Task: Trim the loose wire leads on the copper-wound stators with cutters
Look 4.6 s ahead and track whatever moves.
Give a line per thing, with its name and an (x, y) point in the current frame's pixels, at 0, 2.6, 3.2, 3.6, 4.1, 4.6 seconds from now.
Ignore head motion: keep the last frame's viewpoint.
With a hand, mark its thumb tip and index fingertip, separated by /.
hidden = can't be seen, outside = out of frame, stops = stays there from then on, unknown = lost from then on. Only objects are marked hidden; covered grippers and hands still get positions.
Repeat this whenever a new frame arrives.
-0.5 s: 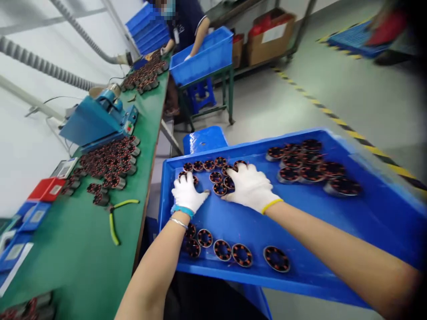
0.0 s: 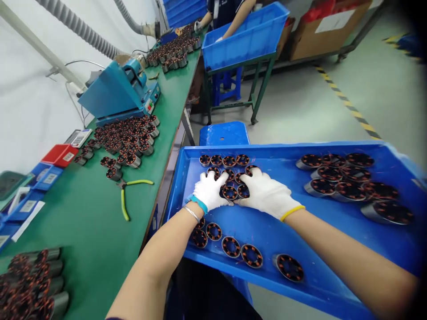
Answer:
large bunch of copper-wound stators: (230, 185) (90, 288) outside outside stops
left hand: (234, 203)/(227, 172) (117, 283)/(103, 250) outside/(35, 312) unknown

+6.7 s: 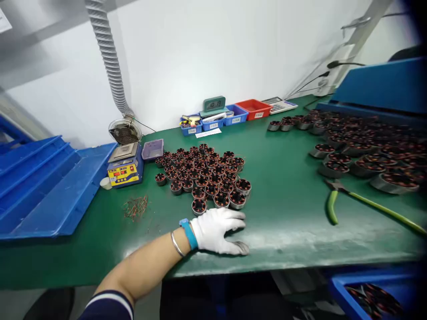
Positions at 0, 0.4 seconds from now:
left hand: (252, 257)/(249, 228) (238, 228)/(236, 203)

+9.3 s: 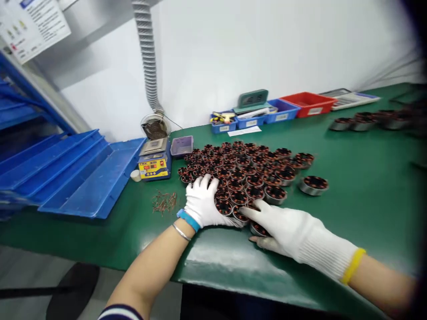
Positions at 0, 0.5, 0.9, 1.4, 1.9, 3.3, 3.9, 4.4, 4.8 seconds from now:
copper-wound stator: hidden (262, 210) (277, 227) (261, 248) (255, 244) (241, 240) (245, 241) (247, 239) (246, 236)
left hand: (242, 223)/(218, 179) (263, 243)/(238, 196) (286, 266)/(254, 226) (276, 270)/(257, 235) (278, 278)/(261, 230) (268, 277)/(253, 212) (267, 275)/(256, 221) (263, 258)/(260, 237) (264, 260)/(256, 232)

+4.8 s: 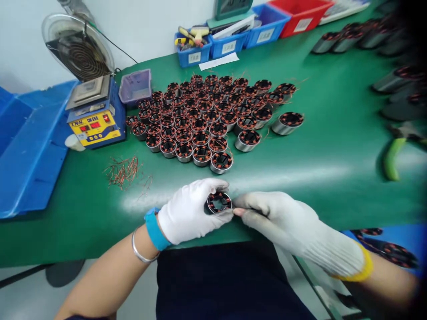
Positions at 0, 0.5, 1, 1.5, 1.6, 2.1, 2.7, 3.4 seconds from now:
copper-wound stator: (218, 204) (225, 208) (227, 209) (230, 208) (230, 207) (225, 205) (239, 240) (239, 237)
left hand: (233, 214)/(226, 187) (229, 209)/(233, 204) (233, 209)/(235, 207) (236, 210)/(232, 205) (233, 210)/(232, 205) (228, 210)/(222, 169) (241, 270)/(213, 248) (228, 233)/(213, 231)
right hand: (236, 208)/(235, 214) (244, 206)/(259, 219) (274, 204)/(284, 220) (228, 215)/(239, 223) (225, 209)/(239, 221) (234, 211)/(240, 223) (269, 235)/(255, 246) (276, 243)/(264, 257)

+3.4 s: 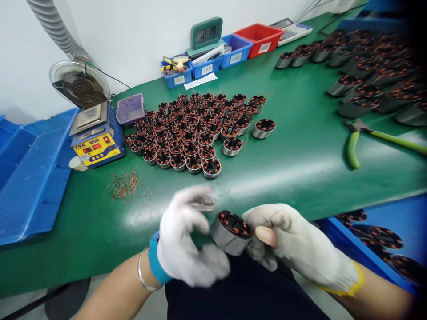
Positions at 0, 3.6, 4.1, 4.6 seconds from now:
green-handled cutters: (360, 132) (193, 224) (192, 222) (191, 219)
copper-wound stator: (231, 232) (150, 221) stops
left hand: (219, 228)/(209, 230) (157, 215)/(160, 223) stops
right hand: (255, 230)/(255, 248) (190, 245)/(171, 220) unknown

